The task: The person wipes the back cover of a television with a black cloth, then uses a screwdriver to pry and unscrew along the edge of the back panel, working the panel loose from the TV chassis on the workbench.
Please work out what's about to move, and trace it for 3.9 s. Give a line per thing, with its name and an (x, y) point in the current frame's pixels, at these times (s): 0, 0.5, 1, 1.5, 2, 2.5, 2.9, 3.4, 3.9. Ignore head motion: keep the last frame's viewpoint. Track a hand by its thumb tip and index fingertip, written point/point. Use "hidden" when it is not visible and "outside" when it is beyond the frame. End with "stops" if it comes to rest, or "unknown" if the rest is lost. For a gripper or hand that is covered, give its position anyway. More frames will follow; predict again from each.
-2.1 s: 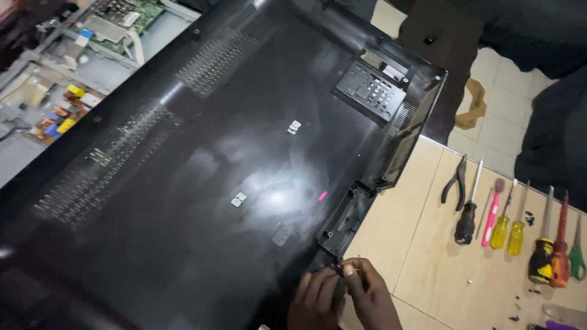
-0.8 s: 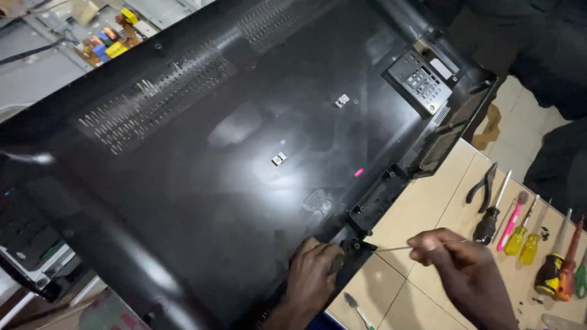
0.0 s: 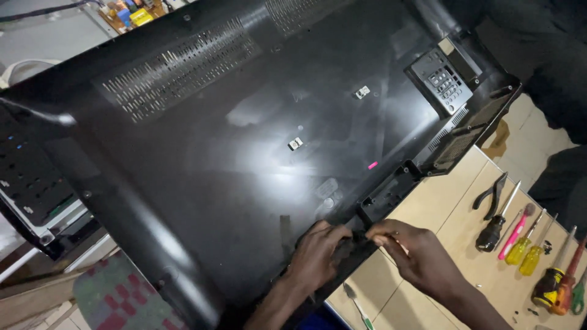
thin metal screwdriver shaft: (393, 241) (385, 255) (387, 253) (386, 230) (385, 209) hidden hidden hidden hidden
left hand: (337, 256)/(348, 238) (331, 262)/(351, 241) (326, 262)/(347, 226) (324, 265)/(348, 231) (320, 266)/(347, 229) (323, 259)/(342, 247) (326, 259)/(345, 243) (324, 259)/(347, 245) (319, 259)/(343, 247)
right hand: (379, 242)/(373, 239) (385, 251)/(374, 245) (380, 248)/(370, 244) (389, 245)/(379, 241) (411, 230)/(393, 223) (373, 238)/(375, 238) (353, 232)/(346, 230) (368, 229)/(370, 227) (358, 237)/(351, 237)

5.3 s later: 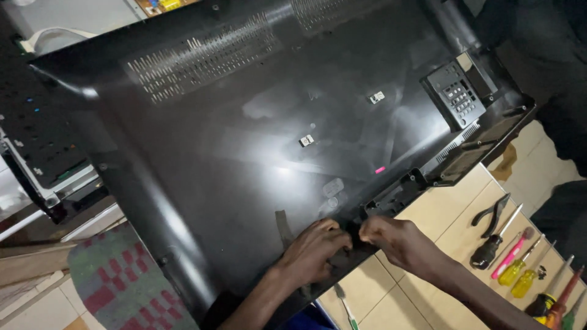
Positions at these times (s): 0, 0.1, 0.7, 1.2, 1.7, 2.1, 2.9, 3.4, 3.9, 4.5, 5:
black cloth: (340, 258) (340, 258) (340, 257) (343, 259) (342, 260) (339, 255) (315, 266) (300, 273) (301, 266) (302, 278) (301, 281)
thin metal screwdriver shaft: hidden hidden hidden hidden hidden (423, 222) (383, 228) (378, 223) (378, 223) hidden hidden
left hand: (323, 262)/(347, 248) (323, 262)/(346, 249) (320, 261)/(348, 247) (324, 264)/(350, 245) (327, 268)/(347, 247) (322, 265)/(346, 248) (313, 271)/(340, 248) (290, 281)/(309, 267) (291, 273)/(311, 252) (285, 295)/(307, 260) (312, 304)/(307, 265)
right hand: (371, 244)/(367, 237) (371, 235)/(369, 232) (371, 240)/(368, 235) (375, 257)/(366, 249) (370, 253)/(365, 244) (417, 217)/(417, 225) (392, 229)/(394, 232) (389, 226)/(395, 232) (387, 224)/(390, 228) (323, 259)/(329, 260) (330, 250)/(335, 248)

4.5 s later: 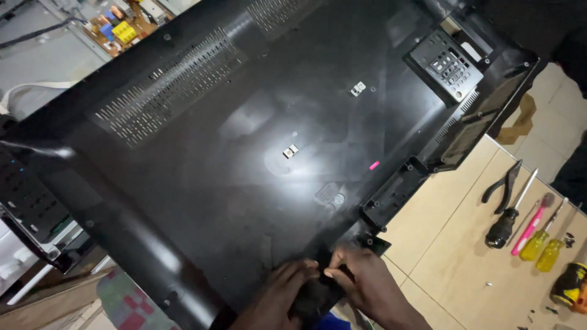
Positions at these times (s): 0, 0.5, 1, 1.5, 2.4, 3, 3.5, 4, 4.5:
black cloth: (313, 295) (311, 300) (317, 296) (317, 297) (314, 294) (316, 296) (311, 289) (305, 297) (296, 294)
thin metal screwdriver shaft: hidden hidden (326, 262) (342, 269) (340, 281) (350, 283) (351, 256) (322, 282) (337, 271)
left hand: (298, 315)/(316, 276) (325, 324)/(315, 282) (308, 276)/(310, 272) (310, 275)/(312, 274) (310, 276)/(307, 272) (309, 275)/(307, 275) (327, 301)/(323, 270) (298, 297)/(312, 280) (299, 298)/(306, 287)
right hand: (329, 275)/(336, 275) (337, 262)/(342, 259) (327, 275)/(334, 273) (336, 278)/(345, 275) (367, 277)/(344, 280) (370, 270)/(355, 280) (372, 254)/(363, 250) (335, 287)/(326, 283) (366, 271)/(355, 271)

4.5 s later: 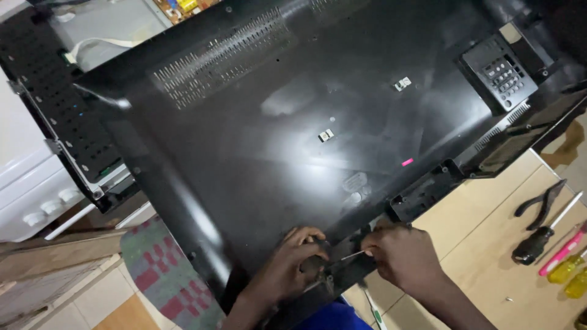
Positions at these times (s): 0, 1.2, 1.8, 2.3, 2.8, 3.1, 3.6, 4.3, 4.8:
black cloth: (313, 267) (317, 270) (301, 255) (312, 295) (319, 286) (318, 288) (301, 291) (313, 298) (310, 295)
thin metal screwdriver shaft: (354, 255) (342, 268) (377, 232) (365, 268) hidden hidden hidden hidden (363, 292)
left hand: (315, 272)/(324, 262) (324, 258)/(329, 248) (306, 253)/(305, 242) (313, 297)/(324, 287) (330, 303)/(328, 269) (331, 305)/(323, 260) (320, 311)/(313, 272) (327, 307)/(323, 278) (326, 306)/(313, 271)
right hand: (384, 259)/(373, 258) (361, 267)/(353, 260) (401, 235)/(395, 231) (392, 274)/(384, 266) (362, 295)/(353, 283) (347, 287)/(337, 285) (326, 309)/(325, 295) (352, 283)/(347, 279) (347, 290)/(342, 281)

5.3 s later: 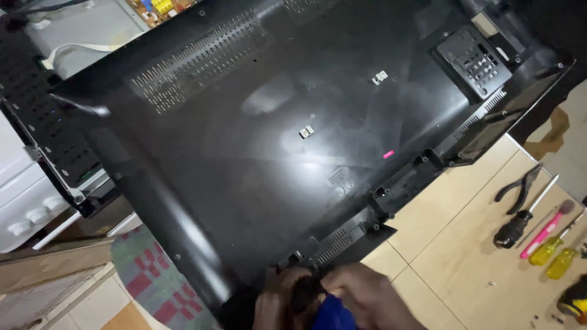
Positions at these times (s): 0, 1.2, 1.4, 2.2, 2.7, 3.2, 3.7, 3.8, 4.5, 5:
black cloth: (306, 293) (310, 302) (312, 293) (310, 292) (311, 289) (312, 288) (309, 295) (310, 293) (316, 286) (320, 286)
left hand: (320, 302)/(308, 277) (315, 298)/(308, 270) (329, 302)/(313, 277) (322, 300)/(309, 273) (323, 300)/(313, 279) (324, 298)/(312, 271) (317, 301)/(308, 270) (321, 303)/(309, 266) (320, 300)/(316, 267) (335, 300)/(319, 269)
right hand: (338, 298)/(332, 297) (324, 306)/(315, 295) (335, 286)/(328, 287) (334, 281)/(330, 283) (342, 271)/(341, 272) (333, 286)/(333, 283) (326, 300)/(330, 309) (328, 305)/(325, 296) (329, 296)/(331, 292) (386, 293)/(376, 278)

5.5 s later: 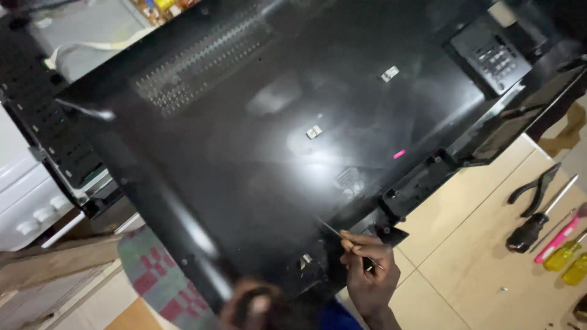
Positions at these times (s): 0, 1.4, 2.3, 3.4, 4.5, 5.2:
black cloth: (257, 307) (331, 288) (329, 289) (261, 298) (259, 306) (263, 301)
thin metal screwdriver shaft: (341, 237) hidden (384, 290) (366, 284) (351, 282) (339, 289)
black plastic TV back cover: (307, 112) (319, 114) (310, 117) stops
left hand: (263, 303)/(269, 295) (330, 309)/(323, 276) (333, 316)/(321, 276) (313, 297)/(326, 291) (326, 292)/(321, 288) (332, 290)/(325, 286)
right hand: (347, 247)/(360, 252) (342, 287)/(339, 282) (402, 298)/(406, 287) (388, 302)/(390, 297) (344, 295)/(342, 290) (349, 303)/(328, 301)

